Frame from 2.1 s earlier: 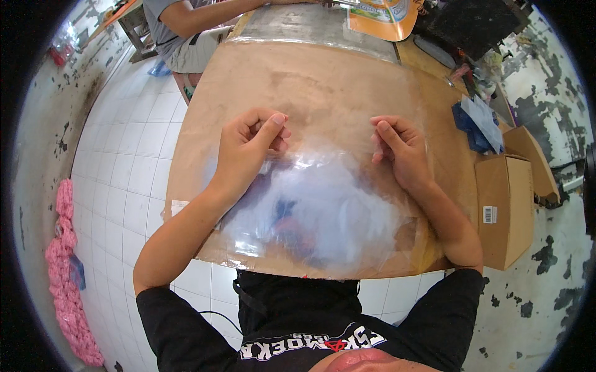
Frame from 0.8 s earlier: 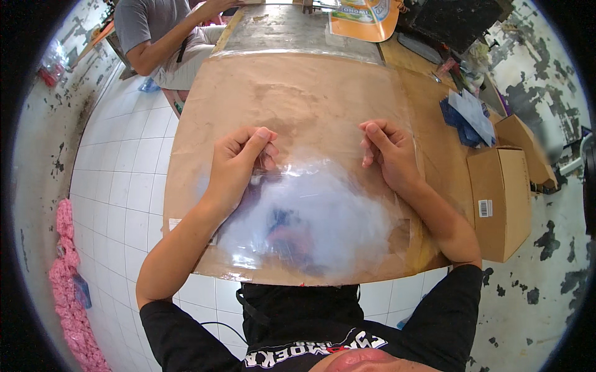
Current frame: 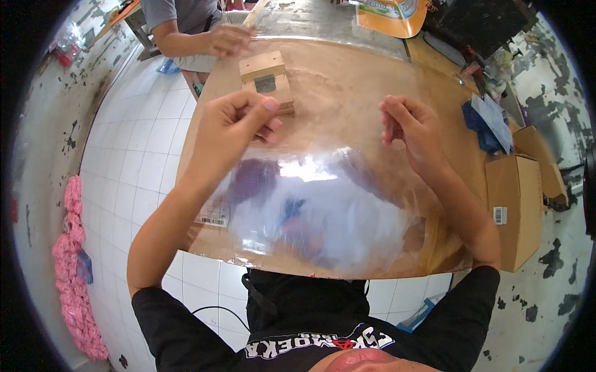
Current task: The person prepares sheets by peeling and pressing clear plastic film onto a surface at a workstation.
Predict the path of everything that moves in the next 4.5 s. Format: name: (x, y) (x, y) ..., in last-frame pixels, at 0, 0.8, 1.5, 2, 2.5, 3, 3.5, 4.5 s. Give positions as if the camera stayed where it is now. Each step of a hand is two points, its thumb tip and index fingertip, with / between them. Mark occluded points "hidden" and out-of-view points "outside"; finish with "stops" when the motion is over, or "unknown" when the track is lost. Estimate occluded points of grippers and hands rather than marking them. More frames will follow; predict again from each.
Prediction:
clear plastic film sheet: (331, 126) (269, 98) (267, 97) stops
left hand: (269, 100)/(274, 112) (226, 92)/(226, 104) (222, 88)/(225, 100) (222, 90)/(224, 100) (219, 87)/(224, 98) (219, 88)/(224, 99) (203, 102)/(212, 94) (320, 181)/(313, 159)
right hand: (388, 99)/(381, 112) (314, 78)/(320, 89) (315, 73)/(317, 85) (316, 75)/(317, 85) (316, 71)/(316, 83) (316, 71)/(316, 82) (350, 53)/(346, 56) (344, 191)/(349, 157)

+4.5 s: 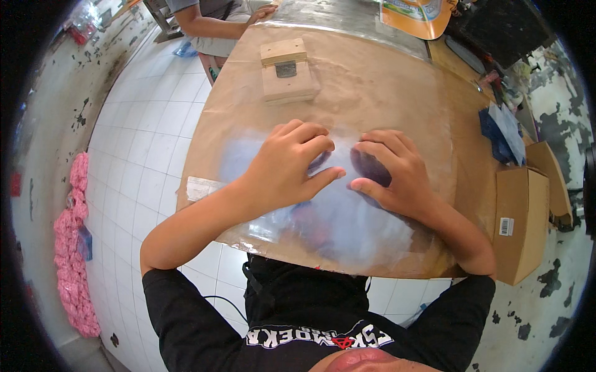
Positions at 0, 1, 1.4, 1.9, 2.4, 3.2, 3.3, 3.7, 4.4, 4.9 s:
clear plastic film sheet: hidden (358, 172) (365, 170) (356, 163) (359, 163) (407, 190) (398, 174) (383, 160) (390, 159) (380, 179)
left hand: (334, 171)/(329, 149) (341, 163)/(352, 157) (342, 169)/(357, 160) (331, 159)/(351, 146) (331, 160)/(352, 148) (318, 182)/(339, 185) (313, 181)/(328, 186) (352, 171)/(344, 134) (353, 153)/(354, 141) (336, 182)/(338, 166)
right hand: (357, 184)/(365, 150) (374, 157)/(379, 123) (379, 149)/(379, 133) (368, 170)/(369, 137) (373, 161)/(376, 152) (476, 141)/(465, 134) (469, 123)/(456, 120) (417, 102)/(411, 104) (429, 162)/(424, 136) (426, 175)/(421, 168)

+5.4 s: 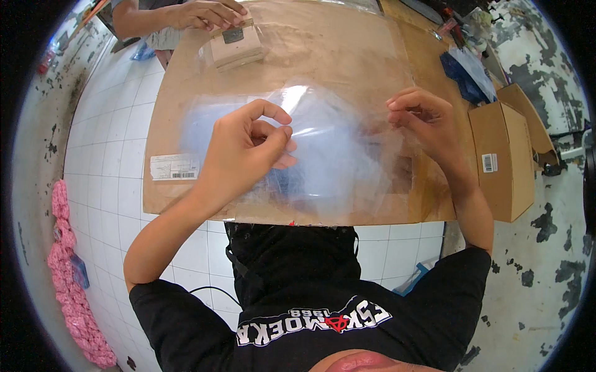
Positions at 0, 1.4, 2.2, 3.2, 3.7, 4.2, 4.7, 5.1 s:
clear plastic film sheet: (337, 128) (344, 107) (393, 105) (360, 110) (337, 101) (337, 101) (342, 104) (340, 112)
left hand: (284, 132)/(286, 128) (311, 108)/(298, 68) (340, 180)/(329, 181) (306, 85)/(297, 93) (272, 117)/(265, 121) (289, 93)/(290, 92) (303, 107)/(303, 103) (314, 133)/(310, 155)
right hand: (394, 109)/(394, 105) (375, 48)/(367, 46) (451, 28)/(442, 24) (396, 90)/(391, 93) (403, 52)/(392, 53) (382, 57)/(371, 56) (379, 50)/(367, 49) (366, 53)/(353, 50)

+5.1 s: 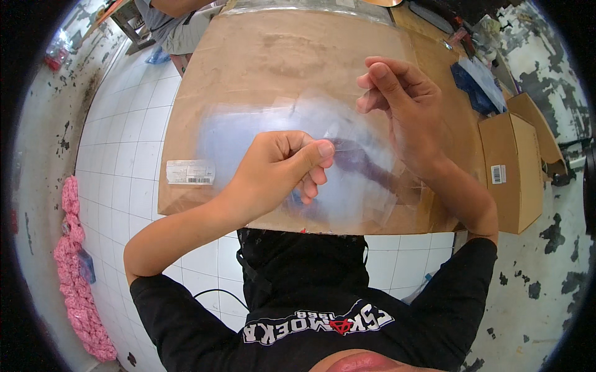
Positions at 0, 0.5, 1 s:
left hand: (329, 145)/(324, 166) (337, 191)/(331, 170) (311, 182)/(304, 210)
right hand: (379, 69)/(366, 65) (398, 56)/(386, 55) (404, 60)/(390, 57)

